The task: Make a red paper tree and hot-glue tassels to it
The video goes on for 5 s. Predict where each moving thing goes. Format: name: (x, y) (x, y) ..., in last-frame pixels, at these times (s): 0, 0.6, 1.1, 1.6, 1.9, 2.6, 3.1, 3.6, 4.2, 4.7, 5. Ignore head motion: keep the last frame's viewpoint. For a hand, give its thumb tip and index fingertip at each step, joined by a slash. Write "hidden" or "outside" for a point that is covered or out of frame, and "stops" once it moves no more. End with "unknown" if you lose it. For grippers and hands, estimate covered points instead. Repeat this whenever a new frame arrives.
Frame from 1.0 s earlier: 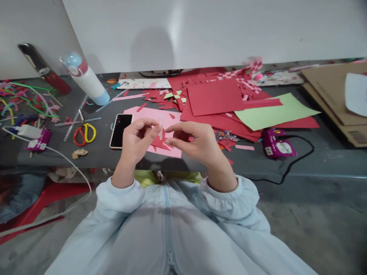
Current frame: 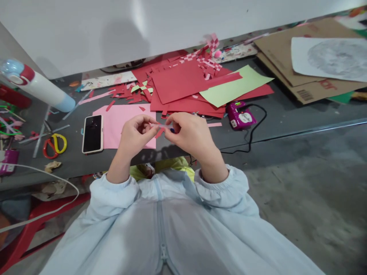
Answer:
translucent hot glue stick: (162, 126) (176, 122) (158, 122) (157, 123) (165, 120) (176, 124) (175, 125) (173, 126) (174, 126) (172, 130) (173, 131)
blue hot glue gun: (173, 130) (173, 130) (184, 126) (184, 126) (195, 115) (198, 114) (196, 112) (195, 113) (194, 112) (197, 111) (198, 111)
left hand: (160, 129)/(156, 126) (169, 126)/(167, 126) (153, 126)/(151, 127) (151, 128)/(150, 128) (158, 126)/(157, 128) (168, 130)/(168, 136) (168, 132)/(167, 137) (166, 132)/(164, 136) (168, 132)/(165, 137) (169, 133)/(168, 139) (170, 133)/(169, 141)
right hand: (166, 129)/(166, 127) (182, 124)/(180, 119) (182, 133)/(192, 131) (182, 134)/(189, 131) (190, 127)/(193, 121) (189, 127)/(195, 119) (189, 124)/(195, 117) (190, 124)/(196, 116) (189, 125)/(195, 116) (190, 127)/(197, 114) (193, 128)/(198, 112)

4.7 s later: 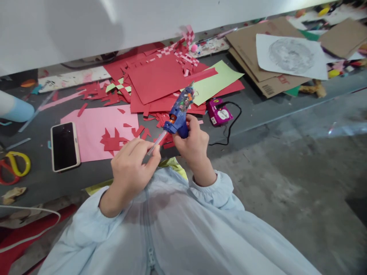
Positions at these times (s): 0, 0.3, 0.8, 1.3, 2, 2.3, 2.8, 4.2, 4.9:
translucent hot glue stick: (157, 141) (158, 144) (160, 144) (160, 144) (164, 144) (164, 144) (161, 147) (158, 161) (156, 163)
blue hot glue gun: (179, 114) (181, 113) (183, 111) (185, 113) (189, 110) (184, 111) (181, 114) (175, 119) (173, 119)
left hand: (154, 146)/(153, 152) (155, 147)/(155, 155) (156, 149)/(156, 153) (155, 149)/(156, 155) (163, 147)/(162, 156) (162, 149)/(162, 157) (162, 151)/(159, 162) (160, 147)/(164, 139) (159, 147)/(163, 138)
right hand: (175, 132)/(180, 117) (178, 133)/(181, 116) (179, 132)/(182, 115) (179, 134)/(183, 115) (181, 132)/(188, 113) (180, 131)/(185, 113) (180, 133)/(183, 114) (176, 138)/(174, 121) (177, 140)/(174, 120)

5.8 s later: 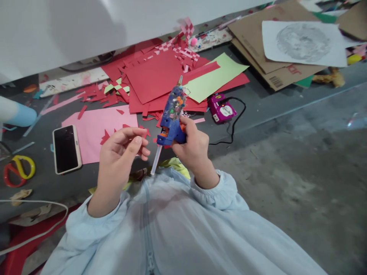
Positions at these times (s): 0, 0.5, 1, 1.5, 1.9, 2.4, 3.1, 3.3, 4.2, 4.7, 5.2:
translucent hot glue stick: (156, 160) (156, 161) (154, 161) (155, 160) (155, 163) (157, 155) (154, 162) (152, 165) (169, 166) (191, 165) (196, 168)
blue hot glue gun: (173, 116) (172, 117) (172, 119) (173, 118) (172, 119) (167, 120) (165, 121) (166, 122) (169, 121) (175, 121) (174, 126)
left hand: (141, 136)/(145, 134) (160, 151)/(155, 164) (164, 152)/(155, 164) (162, 150)/(156, 163) (167, 153)/(156, 167) (167, 146)/(158, 160) (160, 155)/(152, 138) (159, 156)/(154, 145) (143, 151)/(155, 148) (144, 151)/(158, 149) (146, 152)/(159, 150)
right hand: (175, 138)/(173, 120) (176, 138)/(173, 120) (173, 141)/(171, 121) (176, 139)/(173, 121) (172, 140)/(171, 123) (169, 140)/(168, 125) (167, 142)/(167, 125) (167, 143)/(166, 126) (165, 139)/(173, 131) (167, 133)/(176, 133) (165, 137)/(176, 138)

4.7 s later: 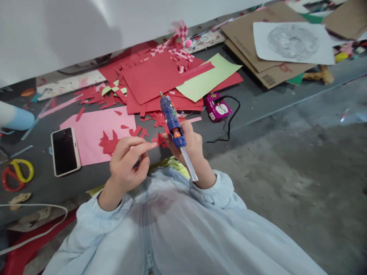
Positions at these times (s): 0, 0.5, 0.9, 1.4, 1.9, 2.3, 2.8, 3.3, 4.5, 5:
translucent hot glue stick: (189, 163) (194, 166) (201, 164) (215, 139) (188, 137) (178, 140) (177, 135) (173, 132) (156, 133) (156, 133)
blue hot glue gun: (172, 121) (171, 125) (175, 126) (180, 124) (157, 133) (150, 140) (149, 137) (149, 137) (139, 142) (139, 142)
red paper tree cutout: (109, 143) (109, 143) (109, 143) (109, 143) (109, 143) (109, 143) (92, 152) stops
left hand: (143, 150)/(155, 147) (144, 151)/(157, 148) (146, 151)/(158, 148) (132, 153)/(143, 149) (110, 163)/(109, 169) (118, 159)/(117, 155) (123, 149)/(119, 145) (119, 145)/(119, 145) stops
right hand: (165, 132)/(174, 132) (162, 136)/(174, 137) (162, 138)/(172, 138) (178, 135)/(168, 137) (153, 144)/(153, 147) (146, 149)/(147, 150) (144, 148)/(146, 149) (143, 147)/(146, 150) (133, 149)/(150, 161) (135, 150)/(151, 163)

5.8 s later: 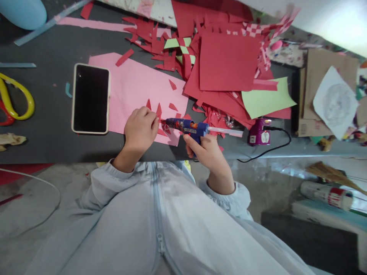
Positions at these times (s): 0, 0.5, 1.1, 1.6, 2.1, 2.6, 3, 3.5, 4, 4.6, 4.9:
translucent hot glue stick: (225, 131) (228, 131) (256, 136) (259, 138) (254, 140) (254, 139) (253, 139) (251, 141) (257, 144) (259, 144) (261, 143)
blue hot glue gun: (188, 128) (190, 128) (209, 128) (214, 128) (212, 130) (213, 130) (211, 130) (210, 132) (215, 133) (217, 132) (219, 132)
left hand: (156, 118)/(156, 120) (156, 118)/(155, 121) (156, 120)/(156, 122) (157, 127)/(159, 121) (160, 131)/(160, 120) (163, 134)/(163, 121) (163, 139)/(161, 121) (162, 139)/(164, 124) (166, 138)/(165, 120) (168, 140)/(166, 119) (167, 139)/(168, 119)
right hand: (183, 135)/(190, 154) (184, 136)/(193, 155) (200, 135)/(199, 150) (206, 135)/(202, 148) (203, 137)/(201, 149) (205, 137)/(200, 148) (205, 137)/(200, 150) (204, 139)/(198, 152) (209, 140)/(202, 152) (210, 139)/(203, 150) (207, 143)/(199, 142)

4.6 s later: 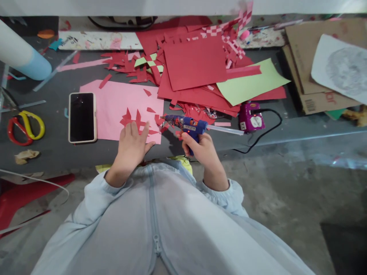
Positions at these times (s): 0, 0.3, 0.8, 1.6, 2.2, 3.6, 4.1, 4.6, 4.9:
translucent hot glue stick: (225, 130) (228, 128) (227, 129) (219, 129) (217, 129) (213, 131) (198, 132) (191, 134) (190, 134)
blue hot glue gun: (187, 126) (189, 125) (189, 128) (184, 129) (182, 130) (178, 133) (168, 137) (163, 138) (163, 138)
left hand: (152, 141)/(147, 124) (150, 140)/(149, 123) (142, 135)/(141, 123) (141, 138)/(138, 131) (141, 135)/(138, 134) (141, 133)/(140, 136) (138, 132)/(137, 135) stops
right hand: (180, 133)/(181, 145) (178, 137)/(177, 138) (178, 143)/(176, 141) (175, 142)/(175, 141) (173, 143)/(173, 143) (171, 144)/(172, 147) (162, 145)/(175, 160) (160, 147)/(172, 160) (159, 147)/(171, 160)

